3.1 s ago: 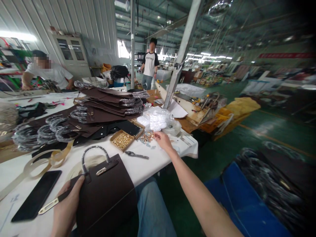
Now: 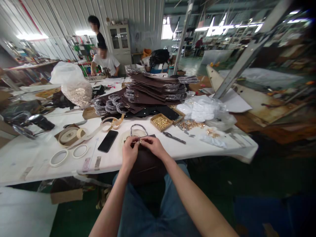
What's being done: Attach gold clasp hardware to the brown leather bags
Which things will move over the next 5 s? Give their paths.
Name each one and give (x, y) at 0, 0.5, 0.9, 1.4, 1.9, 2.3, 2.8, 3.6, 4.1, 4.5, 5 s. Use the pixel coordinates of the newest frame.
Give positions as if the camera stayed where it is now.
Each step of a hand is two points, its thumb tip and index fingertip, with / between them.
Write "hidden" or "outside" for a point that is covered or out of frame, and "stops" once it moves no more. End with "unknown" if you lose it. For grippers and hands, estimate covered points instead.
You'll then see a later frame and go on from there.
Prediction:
brown leather handbag: (147, 165) (148, 163) (148, 161) (147, 143) (146, 147) (147, 161) (146, 163) (144, 163) (145, 162) (147, 163) (148, 164)
left hand: (138, 142)/(140, 140) (141, 141)/(143, 139) (144, 142)/(146, 141) (144, 140)/(144, 138) (145, 146)/(145, 141) (144, 144)/(144, 140) (144, 141)/(140, 134) (141, 140)/(142, 139) (143, 142)/(141, 138) (145, 144)/(143, 137) (145, 145)/(144, 138)

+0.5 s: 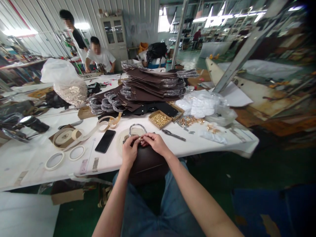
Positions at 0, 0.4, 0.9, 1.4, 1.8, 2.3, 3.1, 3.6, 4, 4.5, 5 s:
brown leather handbag: (147, 163) (147, 161) (146, 142) (144, 146) (146, 161) (145, 163) (143, 163) (144, 163) stops
left hand: (139, 140)/(141, 138) (142, 141)/(144, 140) (142, 139)/(142, 136) (143, 145)/(143, 139) (142, 143)/(143, 139) (142, 140)/(138, 133) (139, 139)/(140, 138) (140, 141)/(139, 137) (143, 143)/(141, 136) stops

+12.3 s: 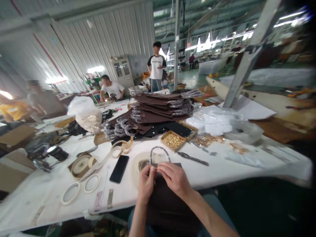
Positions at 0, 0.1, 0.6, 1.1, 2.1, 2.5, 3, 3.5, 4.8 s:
brown leather handbag: (165, 204) (163, 195) (162, 184) (168, 199) (169, 205) (163, 177) (160, 179) (160, 184) (163, 191)
small gold clasp: (156, 169) (156, 168) (159, 171) (160, 172) hidden hidden hidden hidden (165, 171)
left hand: (154, 167)/(154, 176) (153, 166)/(153, 175) (150, 166)/(153, 174) (156, 169)/(158, 174) (155, 179)/(157, 167) (159, 181)/(160, 165) (152, 179)/(147, 166) (151, 176)/(150, 169) (154, 172)/(151, 171)
right hand: (160, 170)/(155, 168) (161, 169)/(155, 168) (158, 171)/(153, 170) (162, 170)/(161, 172) (169, 180)/(163, 178) (164, 162)/(164, 160) (164, 165)/(164, 161) (164, 167)/(164, 164) (165, 170)/(165, 169)

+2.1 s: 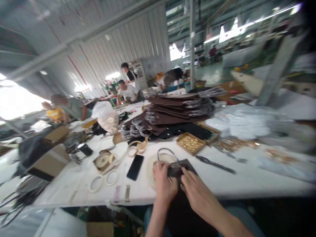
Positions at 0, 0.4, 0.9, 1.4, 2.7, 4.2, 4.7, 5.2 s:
brown leather handbag: (184, 205) (178, 178) (174, 179) (175, 184) (178, 192) (178, 195) stops
left hand: (170, 179)/(171, 167) (173, 181)/(174, 165) (166, 179)/(161, 166) (165, 175)/(163, 169) (168, 172)/(165, 171) (168, 174)/(166, 174) stops
right hand: (184, 182)/(177, 178) (179, 163)/(179, 161) (178, 166)/(178, 163) (178, 168)/(178, 165) (180, 171)/(180, 170) (179, 177)/(178, 180) (180, 178)/(180, 182) (179, 178)/(177, 182)

